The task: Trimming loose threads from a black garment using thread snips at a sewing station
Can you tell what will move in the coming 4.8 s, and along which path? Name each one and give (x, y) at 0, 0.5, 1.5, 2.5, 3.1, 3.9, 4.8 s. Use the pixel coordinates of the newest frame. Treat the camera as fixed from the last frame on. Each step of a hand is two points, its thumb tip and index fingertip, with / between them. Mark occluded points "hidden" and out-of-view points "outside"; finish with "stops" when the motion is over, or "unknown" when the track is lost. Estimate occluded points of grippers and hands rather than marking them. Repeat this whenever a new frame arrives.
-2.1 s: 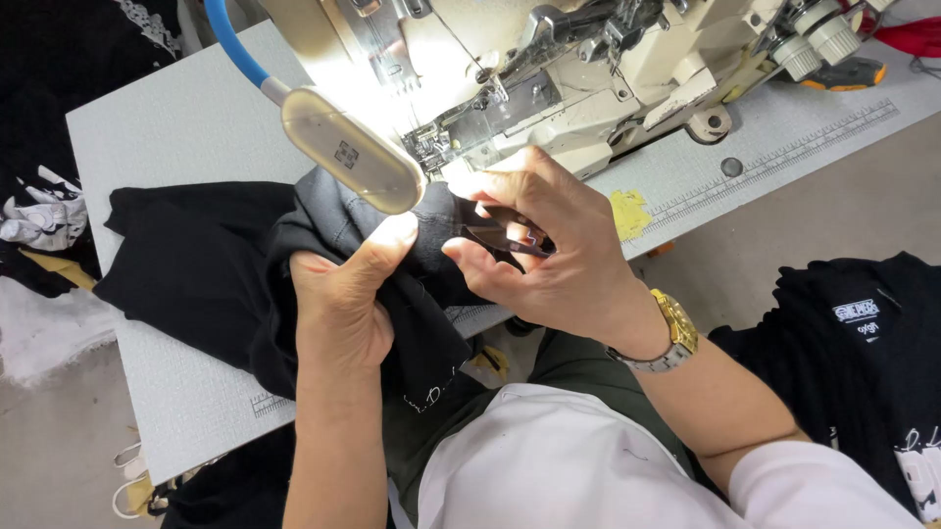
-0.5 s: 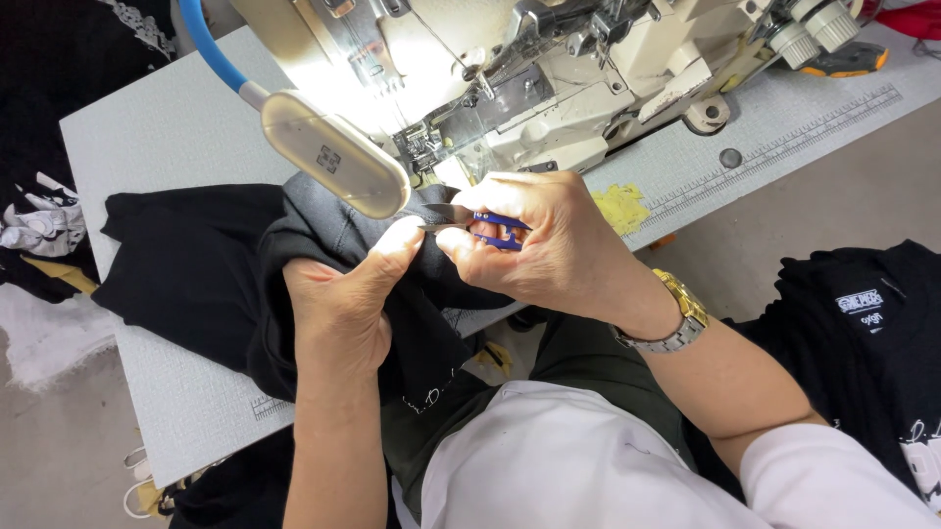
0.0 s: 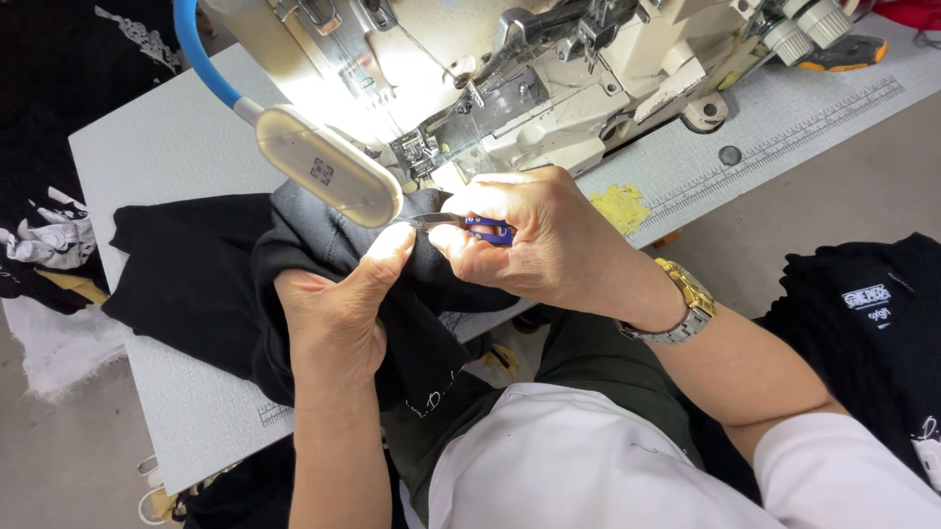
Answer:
blue thread snips: (463, 225) (475, 228) (470, 254) (468, 275) (494, 279) (529, 248) (517, 220)
left hand: (412, 232)/(383, 207) (412, 231)/(380, 204) (410, 232)/(384, 263) (414, 235)/(399, 239) (412, 233)/(397, 220) (404, 222)/(363, 192) (395, 237)/(359, 213)
right hand: (452, 233)/(510, 237) (458, 234)/(496, 247) (487, 242)/(466, 227) (456, 233)/(450, 221) (434, 246)/(453, 229) (475, 232)/(505, 235) (479, 205)/(487, 170)

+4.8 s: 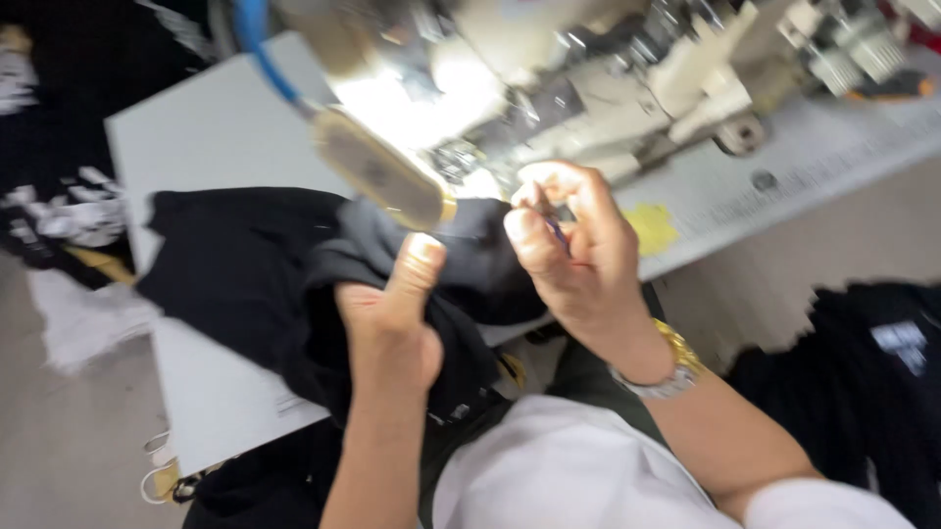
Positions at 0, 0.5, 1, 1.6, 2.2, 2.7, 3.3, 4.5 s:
black T-shirt: (321, 287) (301, 330) (307, 324) (306, 314) (330, 274) (324, 283) stops
blue thread snips: (556, 232) (518, 267) (531, 263) (549, 246) (582, 192) (565, 207) (525, 283) (540, 254)
left hand: (433, 241)/(398, 214) (400, 210)/(395, 219) (458, 236)/(431, 250) (485, 232)/(465, 237) (410, 178)/(396, 156) (398, 190)/(391, 174) (397, 225)/(406, 242) (412, 222)/(416, 241)
right hand: (520, 215)/(528, 181) (469, 266)/(492, 284) (483, 263)/(498, 283) (501, 240)/(548, 271) (555, 170)/(537, 213) (514, 181)/(515, 198) (476, 234)/(495, 214) (510, 263)/(507, 249)

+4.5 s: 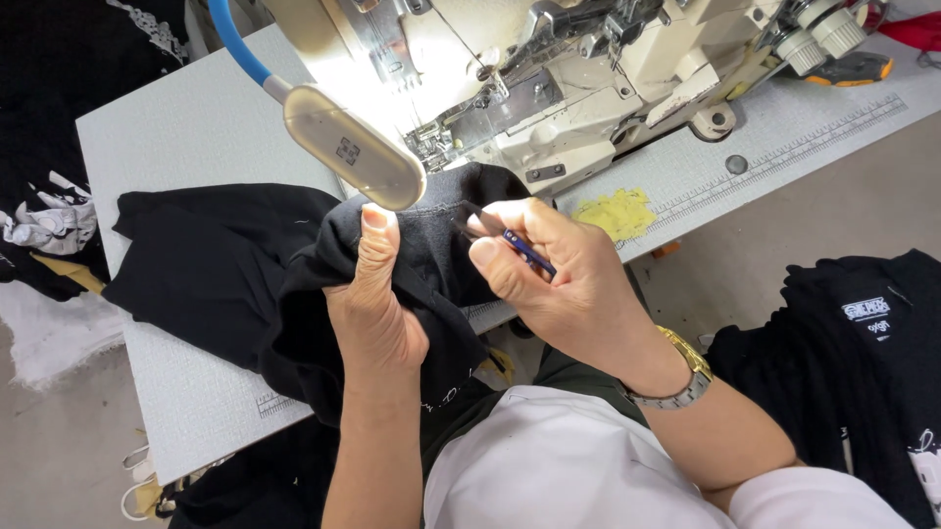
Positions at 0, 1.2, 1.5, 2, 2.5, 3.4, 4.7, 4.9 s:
blue thread snips: (512, 241) (528, 230) (526, 233) (534, 205) (532, 215) (546, 206) (526, 209) (497, 229)
left hand: (381, 212)/(385, 231) (391, 215)/(390, 228) (355, 202)/(365, 174) (377, 189)/(345, 210) (408, 203)/(341, 158) (381, 208)/(336, 184) (401, 218)/(357, 191) (402, 220)/(357, 187)
right hand: (482, 251)/(479, 237) (490, 218)/(493, 229) (489, 232)/(499, 199) (477, 208)/(528, 230) (478, 199)/(491, 210) (500, 177)/(510, 145) (493, 213)/(500, 206) (464, 238)/(497, 260)

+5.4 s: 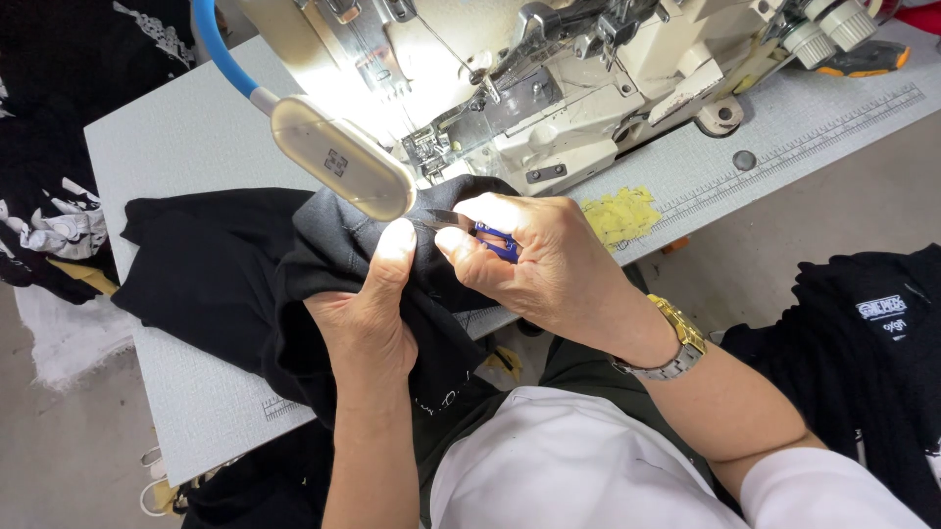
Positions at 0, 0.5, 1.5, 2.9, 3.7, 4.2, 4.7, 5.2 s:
black T-shirt: (291, 282) (295, 283) (357, 273) (294, 286) (216, 350) (260, 287) (310, 289) (297, 282)
blue thread snips: (473, 232) (526, 233) (569, 186) (496, 228) (471, 323) (599, 289) (594, 336) (612, 275)
left hand: (407, 228)/(375, 205) (402, 224)/(372, 203) (288, 168)/(334, 160) (394, 308)/(389, 296) (199, 385)/(188, 353) (326, 302)/(341, 267) (358, 334)/(385, 301) (364, 264)/(384, 247)
right hand: (449, 239)/(507, 259) (475, 223)/(528, 258) (529, 146)/(516, 172) (455, 217)/(444, 190) (462, 301)/(383, 276) (602, 219)/(558, 163) (581, 305)/(594, 213) (581, 230)/(549, 186)

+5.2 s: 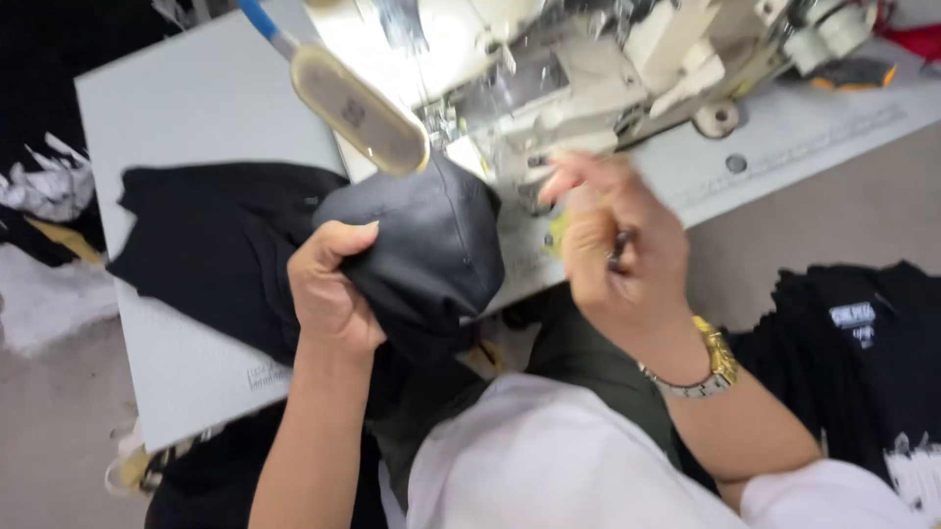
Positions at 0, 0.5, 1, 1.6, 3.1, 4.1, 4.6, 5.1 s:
black T-shirt: (301, 242) (285, 233) (284, 219) (297, 243) (303, 245) (304, 244) (312, 241) (313, 239)
blue thread snips: (617, 250) (497, 228) (507, 214) (545, 159) (502, 232) (512, 215) (509, 204) (536, 187)
left hand: (370, 231)/(390, 215) (358, 198)/(379, 178) (345, 199)/(365, 172) (424, 175)/(414, 181) (428, 187)/(411, 171) (416, 182)/(407, 163) (442, 186)/(433, 165) (389, 174)/(402, 147)
right hand: (590, 205)/(564, 158) (471, 185)/(468, 183) (477, 183)/(489, 182) (480, 175)/(495, 189) (454, 195)/(476, 151) (478, 211)/(498, 231) (479, 199)/(507, 212) (503, 176)/(515, 163)

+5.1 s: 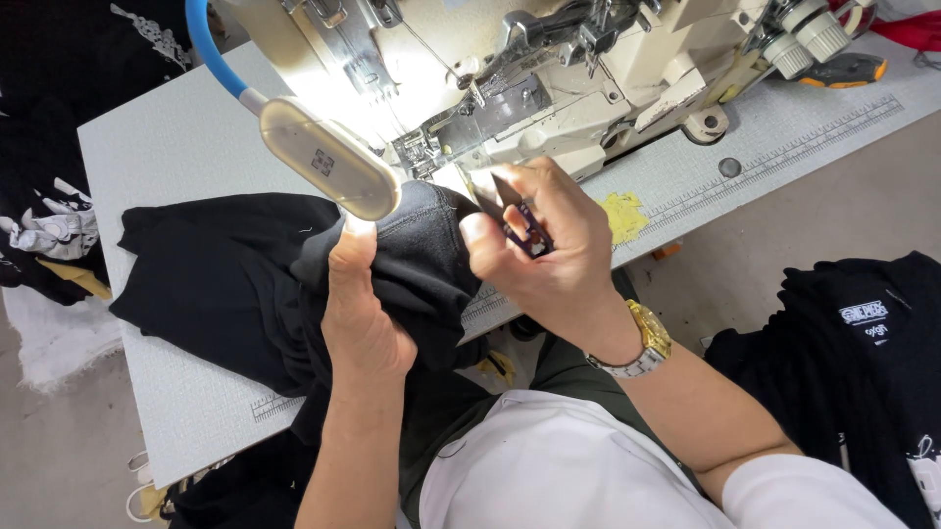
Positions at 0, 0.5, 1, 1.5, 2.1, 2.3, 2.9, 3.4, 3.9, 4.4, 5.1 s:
black T-shirt: (294, 282) (271, 281) (271, 287) (262, 306) (260, 305) (259, 301) (263, 301) (269, 297) stops
blue thread snips: (512, 217) (513, 187) (505, 207) (495, 210) (505, 189) (512, 181) (475, 270) (497, 220) (497, 232) (461, 225) (487, 210)
left hand: (366, 212)/(378, 184) (352, 189)/(352, 173) (393, 221)/(393, 202) (414, 224)/(390, 202) (347, 204)/(329, 199) (317, 214)/(317, 196) (364, 216)/(361, 249) (386, 204)/(377, 205) (374, 199)/(355, 187) (386, 199)/(380, 206) (366, 192)/(352, 183)
right hand: (478, 210)/(490, 195) (452, 188)/(446, 208) (446, 198)/(450, 202) (430, 205)/(446, 225) (442, 199)/(449, 223) (450, 191)/(449, 206) (423, 228)/(434, 229) (448, 210)/(463, 224) (467, 237)/(463, 239) (428, 239)/(475, 261) (446, 223)/(498, 258)

